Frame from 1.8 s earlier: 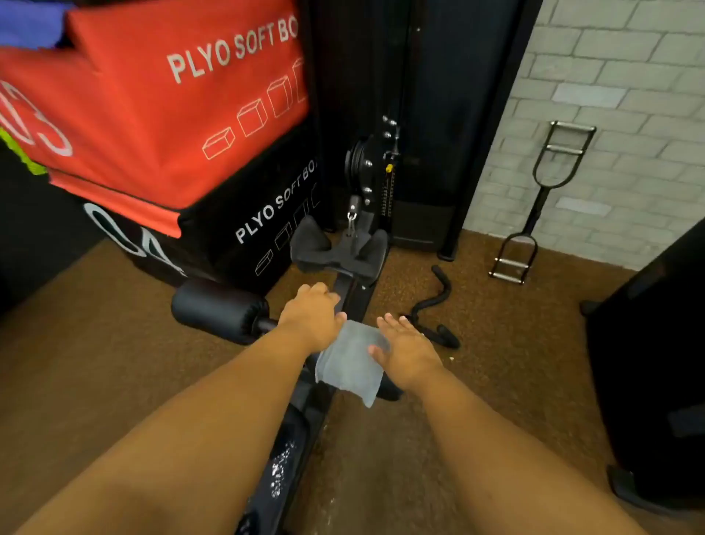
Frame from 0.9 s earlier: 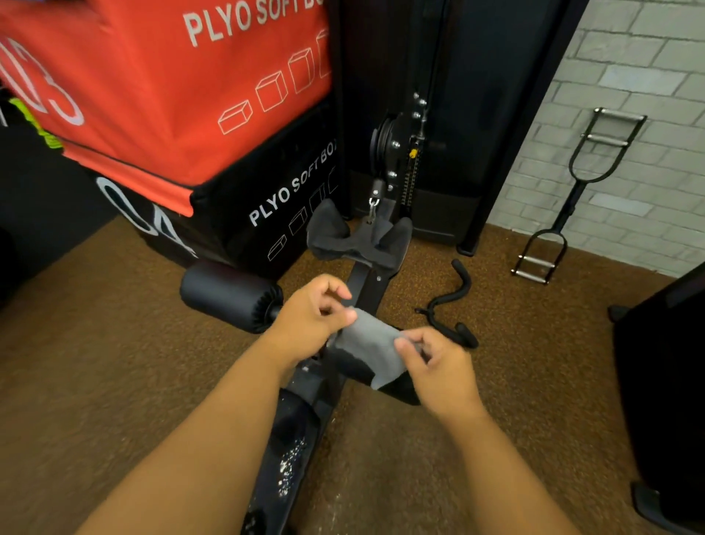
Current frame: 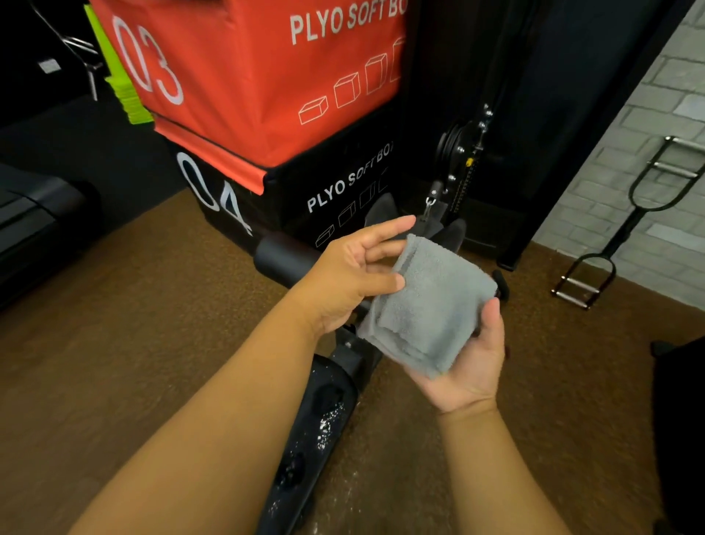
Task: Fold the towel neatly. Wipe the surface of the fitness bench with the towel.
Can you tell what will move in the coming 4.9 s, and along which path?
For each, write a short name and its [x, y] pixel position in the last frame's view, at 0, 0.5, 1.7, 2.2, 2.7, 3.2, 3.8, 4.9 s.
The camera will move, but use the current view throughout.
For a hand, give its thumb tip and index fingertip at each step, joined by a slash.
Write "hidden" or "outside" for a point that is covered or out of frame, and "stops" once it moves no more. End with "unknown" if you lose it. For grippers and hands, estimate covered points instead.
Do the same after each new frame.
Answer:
gray towel: [430, 306] [343, 373] [307, 362] [296, 362] [277, 376] [304, 366] [309, 374] [325, 421]
left hand: [402, 287]/[414, 225] [308, 347]/[311, 329] [287, 442]/[260, 389] stops
right hand: [465, 294]/[409, 277] [371, 343]/[330, 352] [307, 361]/[309, 342] [293, 360]/[297, 343] [285, 377]/[272, 364] [306, 374]/[302, 361] [311, 386]/[302, 368] [341, 446]/[314, 419]

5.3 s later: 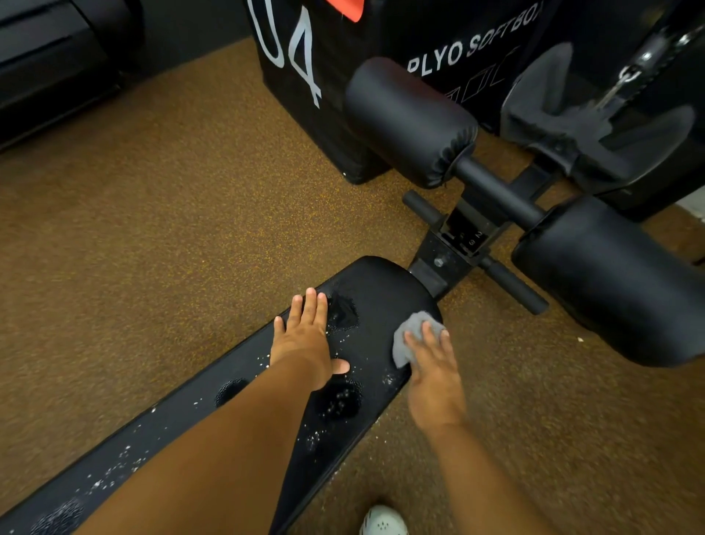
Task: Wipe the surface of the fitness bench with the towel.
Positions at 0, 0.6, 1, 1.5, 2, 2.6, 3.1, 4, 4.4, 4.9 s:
gray towel: [415, 336] [423, 320] [397, 288] [387, 306] [347, 276] [339, 301] [361, 295] [390, 332] [393, 348] [380, 391]
left hand: [345, 361]/[318, 290] [345, 360]/[318, 288] [344, 361]/[318, 289] [344, 362]/[317, 289] [345, 358]/[314, 288] [325, 365]/[277, 300] stops
right hand: [420, 365]/[406, 328] [416, 322]/[435, 300] [400, 296]/[392, 267] [377, 319]/[363, 287] [342, 276]/[325, 249] [340, 318]/[315, 299] [373, 317]/[351, 286] [386, 361]/[367, 318] [393, 380]/[375, 332] [376, 428]/[365, 378]

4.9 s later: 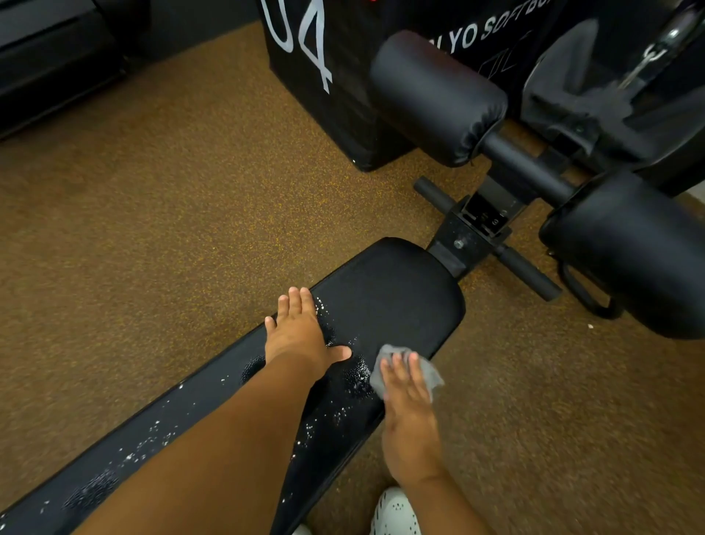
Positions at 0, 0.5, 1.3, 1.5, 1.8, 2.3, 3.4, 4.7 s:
gray towel: [403, 370] [431, 344] [393, 244] [354, 258] [359, 252] [366, 261] [374, 301] [382, 373]
left hand: [347, 346]/[299, 283] [348, 347]/[300, 283] [345, 345]/[299, 282] [345, 343]/[298, 281] [345, 344]/[298, 282] [339, 345]/[272, 289] [315, 382]/[258, 311] [291, 413]/[250, 326]
right hand: [399, 406]/[389, 356] [428, 350]/[449, 333] [385, 235]/[382, 236] [326, 263]/[326, 269] [335, 257]/[337, 255] [337, 269]/[334, 257] [360, 313]/[350, 286] [374, 393]/[362, 359]

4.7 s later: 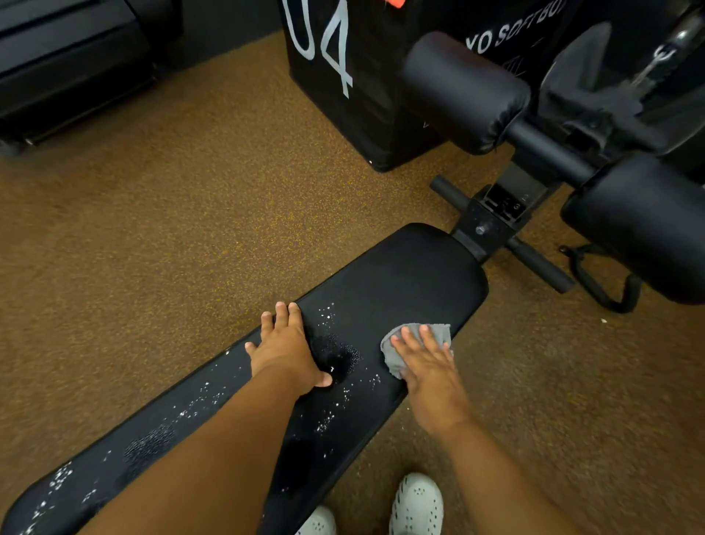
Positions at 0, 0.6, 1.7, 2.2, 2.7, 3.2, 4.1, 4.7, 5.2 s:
gray towel: [413, 344] [413, 346] [405, 374] [420, 335] [367, 276] [341, 286] [347, 368] [377, 368] [364, 411]
left hand: [329, 378]/[290, 299] [331, 380]/[291, 298] [328, 420]/[285, 355] [323, 414]/[286, 357] stops
right hand: [405, 362]/[394, 331] [403, 358]/[396, 326] [403, 390]/[390, 357] [409, 340]/[413, 311] [350, 282]/[355, 257] [330, 296]/[328, 269] [353, 380]/[328, 359] [378, 378]/[356, 345] [376, 428]/[347, 399]

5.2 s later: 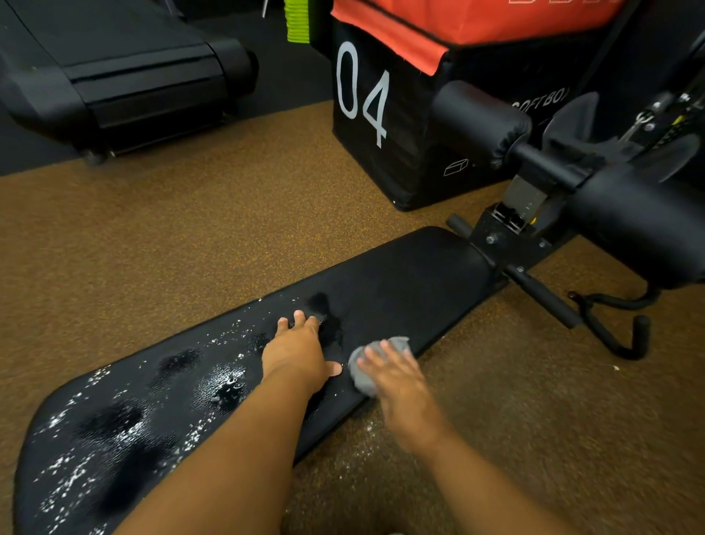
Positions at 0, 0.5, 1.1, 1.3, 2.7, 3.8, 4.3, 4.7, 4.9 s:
gray towel: [376, 362] [411, 362] [351, 293] [357, 286] [319, 279] [349, 343] [372, 336] [373, 345] [350, 370]
left hand: [338, 364]/[312, 313] [339, 363]/[313, 315] [292, 359]/[269, 304] [277, 380]/[257, 321] stops
right hand: [384, 382]/[362, 347] [414, 355]/[424, 342] [328, 309]/[336, 275] [340, 299]/[336, 277] [315, 289]/[301, 268] [367, 356]/[339, 347] [380, 349]/[357, 337] [375, 360]/[354, 335] [323, 379]/[331, 342]

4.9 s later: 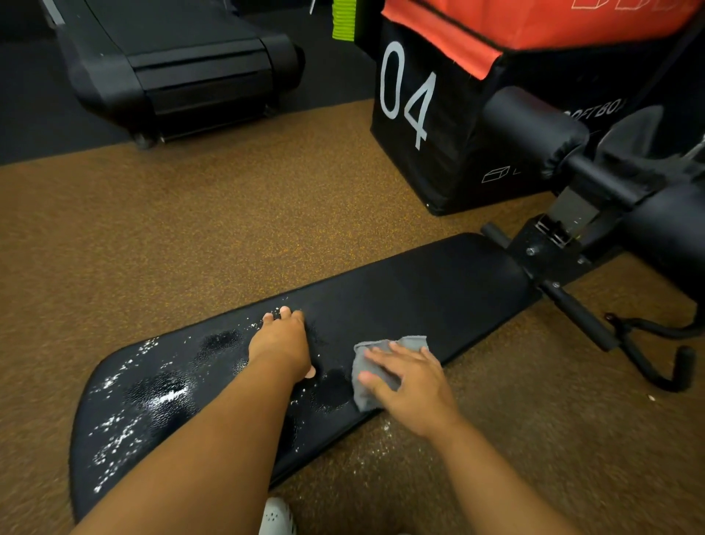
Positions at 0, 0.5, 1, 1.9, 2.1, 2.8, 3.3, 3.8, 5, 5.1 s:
gray towel: [384, 367] [379, 368] [376, 393] [339, 305] [328, 317] [322, 278] [323, 288] [303, 320] [347, 380] [369, 355]
left hand: [308, 370]/[294, 311] [309, 370]/[295, 310] [310, 369]/[294, 309] [302, 373]/[273, 303] [276, 389]/[254, 314] [276, 387]/[255, 320] stops
right hand: [359, 373]/[366, 338] [351, 377]/[355, 353] [373, 401]/[367, 376] [334, 312]/[340, 282] [313, 339]/[316, 308] [325, 292]/[311, 277] [317, 309]/[302, 283] [311, 336]/[282, 320] [361, 405]/[325, 394] [387, 382]/[354, 363]

